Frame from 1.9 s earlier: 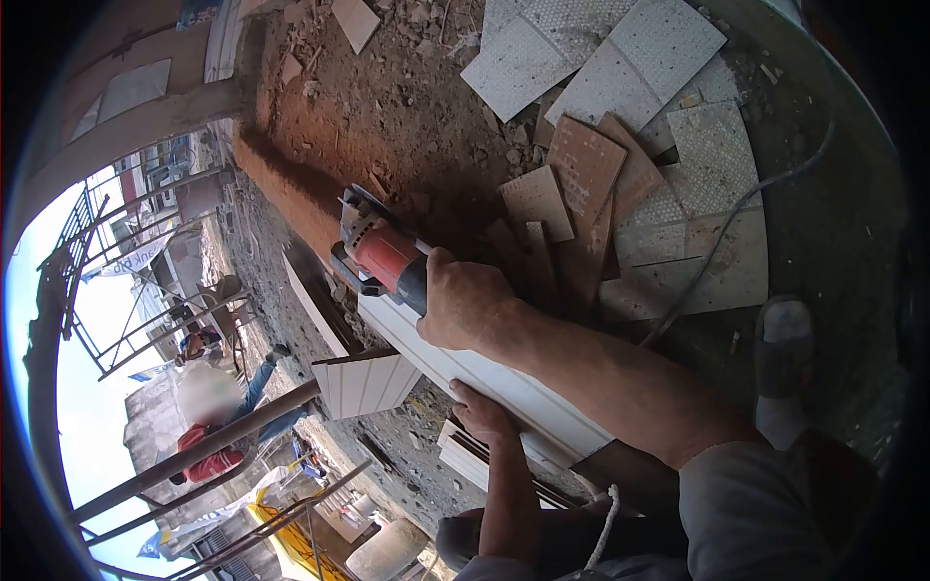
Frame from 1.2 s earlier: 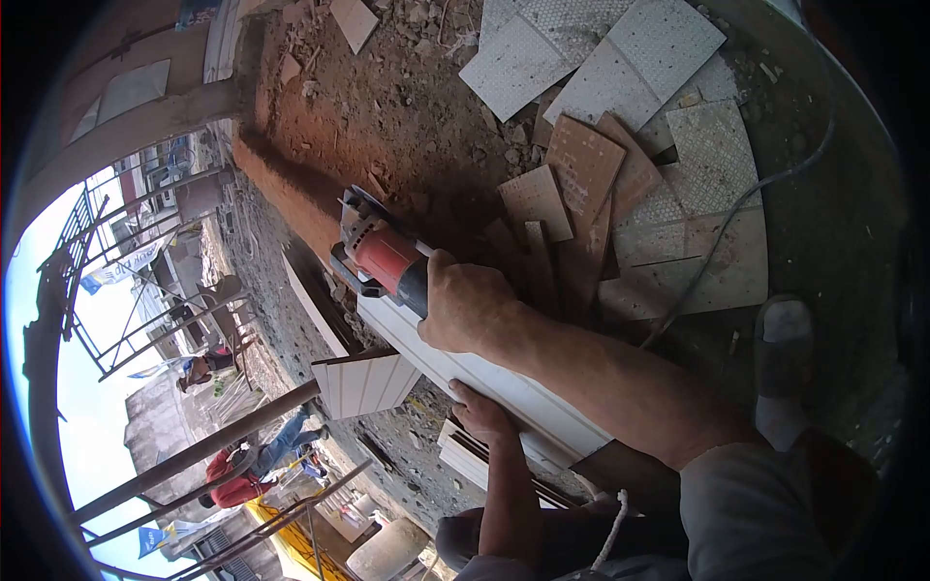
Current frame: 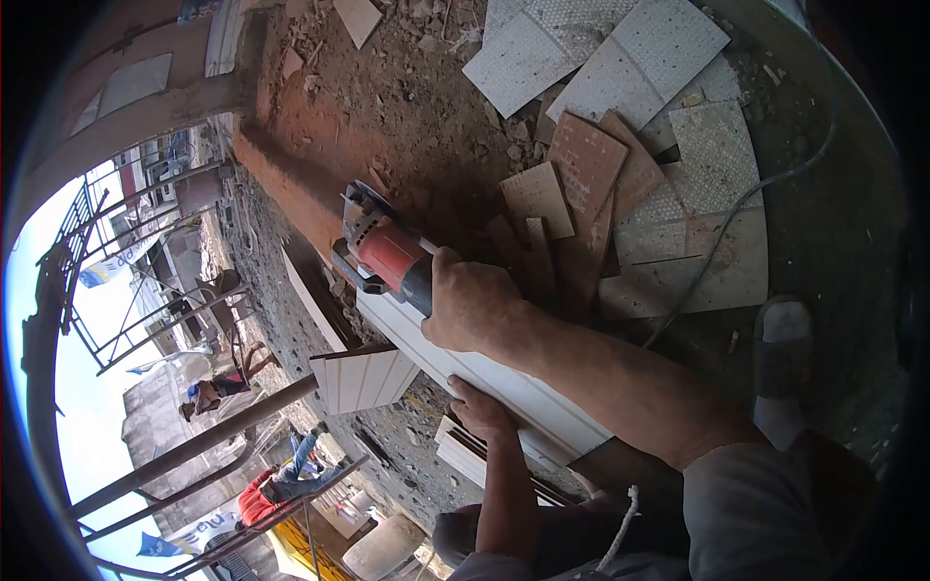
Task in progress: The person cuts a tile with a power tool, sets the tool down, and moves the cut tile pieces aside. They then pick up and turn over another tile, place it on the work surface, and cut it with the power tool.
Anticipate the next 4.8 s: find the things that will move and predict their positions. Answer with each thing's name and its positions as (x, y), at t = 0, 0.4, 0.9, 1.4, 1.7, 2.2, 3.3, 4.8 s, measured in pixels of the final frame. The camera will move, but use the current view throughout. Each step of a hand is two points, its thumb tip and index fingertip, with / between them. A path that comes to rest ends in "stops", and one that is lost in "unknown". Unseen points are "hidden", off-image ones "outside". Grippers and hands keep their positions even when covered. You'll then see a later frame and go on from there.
left hand: (450, 377)/(469, 389) (450, 378)/(469, 388) (450, 378)/(469, 388) (454, 372)/(432, 378) (441, 347)/(427, 347) (391, 307)/(391, 322) (395, 313)/(401, 339) (392, 311)/(398, 335)

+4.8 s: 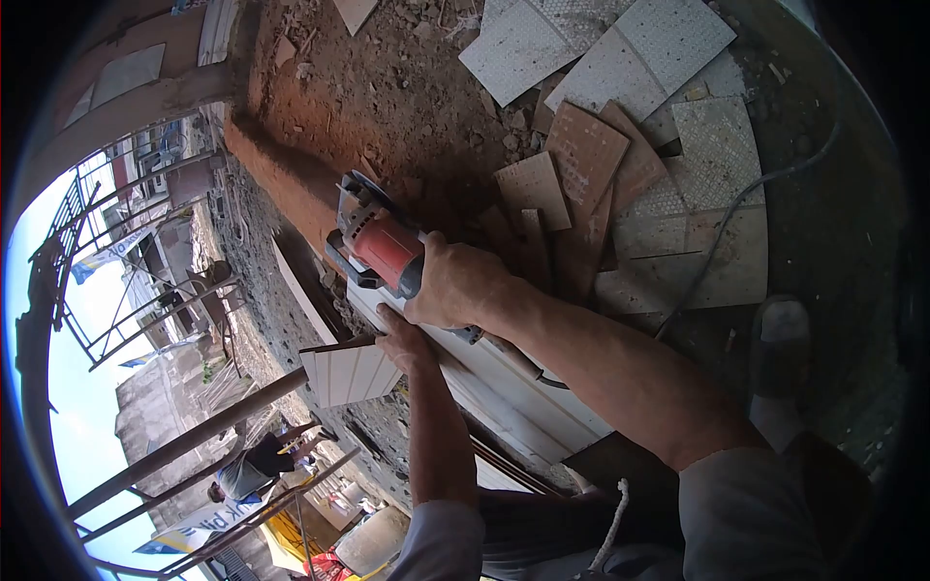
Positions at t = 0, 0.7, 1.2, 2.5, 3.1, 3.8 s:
left hand: (383, 303)/(389, 328) (385, 304)/(388, 333) (431, 365)/(448, 371) (425, 364)/(451, 359) (424, 364)/(452, 362) (422, 366)/(447, 375)

